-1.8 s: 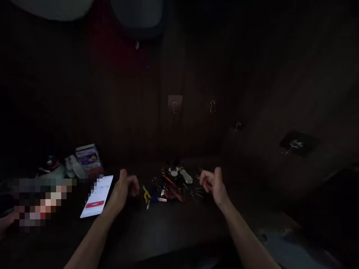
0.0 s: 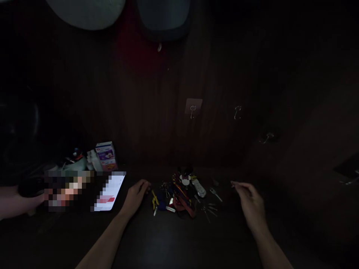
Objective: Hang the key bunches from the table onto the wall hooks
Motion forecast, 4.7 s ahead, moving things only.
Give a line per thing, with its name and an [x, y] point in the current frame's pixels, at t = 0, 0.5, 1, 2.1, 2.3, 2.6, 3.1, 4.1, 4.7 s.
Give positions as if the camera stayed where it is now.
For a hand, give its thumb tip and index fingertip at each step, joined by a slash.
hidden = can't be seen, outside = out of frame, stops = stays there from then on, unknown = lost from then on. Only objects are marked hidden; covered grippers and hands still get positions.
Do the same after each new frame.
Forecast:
small dark key on a ring: [233, 185] [270, 150] [264, 144] stops
small brass key on a ring: hidden hidden hidden hidden hidden [235, 184] [238, 194] [225, 192] [227, 189]
right hand: [235, 184]/[235, 184] [266, 146]/[271, 151] [265, 137]/[267, 142] [243, 171]/[246, 165] [236, 180]/[233, 175] [232, 184]/[229, 182] [233, 193]/[232, 194] [232, 193]/[228, 185] [226, 194]/[228, 182]

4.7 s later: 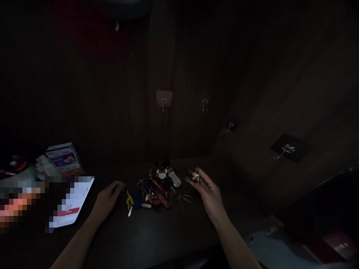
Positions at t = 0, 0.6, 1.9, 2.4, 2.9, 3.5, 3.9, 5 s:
small brass key on a ring: [196, 176] [209, 164] [224, 133] stops
small dull metal key on a ring: [190, 171] [190, 171] [190, 171] [190, 171] [190, 171] [193, 174] [197, 177] [139, 185]
left hand: [124, 184]/[126, 187] [124, 185]/[126, 188] [124, 185]/[125, 186] [124, 184]/[126, 186] [124, 184]/[127, 187] [125, 184]/[127, 187] [123, 183]/[125, 185] [134, 196]/[139, 194]
right hand: [196, 181]/[199, 170] [209, 161]/[211, 159] [218, 138]/[221, 137] [209, 156]/[211, 153] [195, 171]/[193, 169] [193, 176]/[190, 171] [197, 168]/[198, 171] [143, 194]/[141, 186]

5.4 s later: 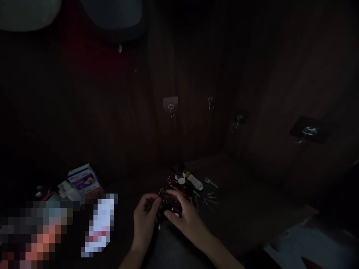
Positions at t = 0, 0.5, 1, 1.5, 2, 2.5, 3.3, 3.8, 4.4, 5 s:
small dull metal key on a ring: [163, 195] [170, 198] [215, 185] [231, 157] [238, 129] [238, 127] [235, 129] stops
keys with reddish-brown strap: [187, 208] [187, 208] [187, 208] [187, 208] [187, 208] [187, 208] [187, 208] [187, 208] [166, 209] [167, 206]
keys with orange cord and beads: [179, 192] [179, 192] [179, 192] [179, 192] [179, 192] [179, 192] [179, 192] [179, 192] [171, 193] [170, 197]
left hand: [159, 198]/[158, 199] [157, 199]/[162, 196] [150, 196]/[148, 196] [148, 197]/[146, 196] unknown
right hand: [167, 213]/[165, 193] [175, 197]/[175, 196] [214, 179]/[211, 175] [227, 152]/[228, 150] [233, 128]/[236, 128] [232, 134]/[235, 134] [229, 163]/[233, 161] [211, 178]/[210, 178] [204, 192]/[192, 188] [203, 192]/[196, 189]

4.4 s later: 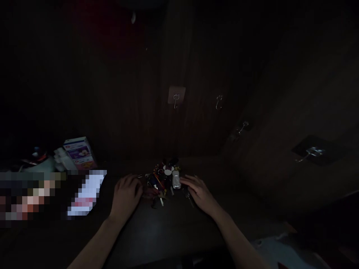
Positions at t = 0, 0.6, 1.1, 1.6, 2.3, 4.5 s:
key with yellow tag: [177, 168] [177, 168] [177, 168] [184, 166] [211, 170] [236, 137]
keys with orange cord and beads: [159, 181] [156, 184] [152, 187] stops
left hand: [139, 186]/[141, 186] [145, 191]/[150, 180] [149, 189]/[148, 193] [147, 188]/[148, 191] [148, 190]/[149, 192] [145, 189]/[149, 189]
right hand: [190, 187]/[179, 181] [189, 187]/[183, 182] [190, 176]/[183, 170] [188, 165]/[188, 167] [209, 160]/[212, 163] [240, 139]/[238, 139]

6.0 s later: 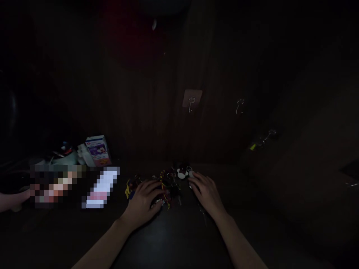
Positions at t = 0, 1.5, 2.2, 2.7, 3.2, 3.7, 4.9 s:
single silver key: [222, 193] [222, 193] [222, 193] [224, 195] [225, 196] [237, 193] [259, 144]
bunch of silver keys: [203, 213] [203, 213] [203, 213] [211, 206] [215, 207] stops
keys with yellow and blue charm: [131, 189] [131, 185] [150, 182] [153, 181] stops
keys with reddish-brown strap: [163, 195] [155, 192] stops
black-headed car key: [177, 194] [190, 204] stops
left hand: [161, 201]/[166, 193] [128, 176]/[128, 171] [142, 181]/[144, 178] [144, 182]/[145, 179] [143, 183]/[144, 180] [144, 183]/[144, 180] [145, 184]/[147, 184]
right hand: [192, 184]/[187, 180] [193, 188]/[189, 191] [229, 195]/[224, 192] [213, 202]/[209, 197] [225, 194]/[221, 189] [231, 191]/[231, 191] [261, 138]/[257, 137]

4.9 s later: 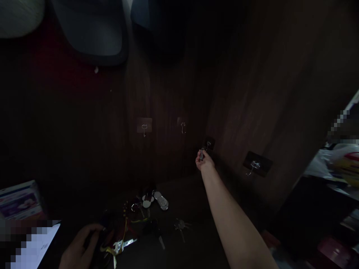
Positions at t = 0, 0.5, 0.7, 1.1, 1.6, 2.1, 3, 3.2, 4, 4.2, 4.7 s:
bunch of silver keys: [181, 226] [181, 226] [181, 226] [181, 226] [181, 226] [179, 226] [183, 213] [184, 210] [194, 166] [198, 158] [199, 154]
right hand: [203, 149]/[201, 149] [205, 152]/[204, 152] [206, 148]/[204, 149] [208, 157]/[206, 157] [191, 183]/[195, 187] [179, 218]/[178, 218] [184, 203]/[185, 207] [187, 198]/[186, 200] [194, 161]/[196, 161] [198, 153]/[198, 153] [200, 150]/[199, 151]

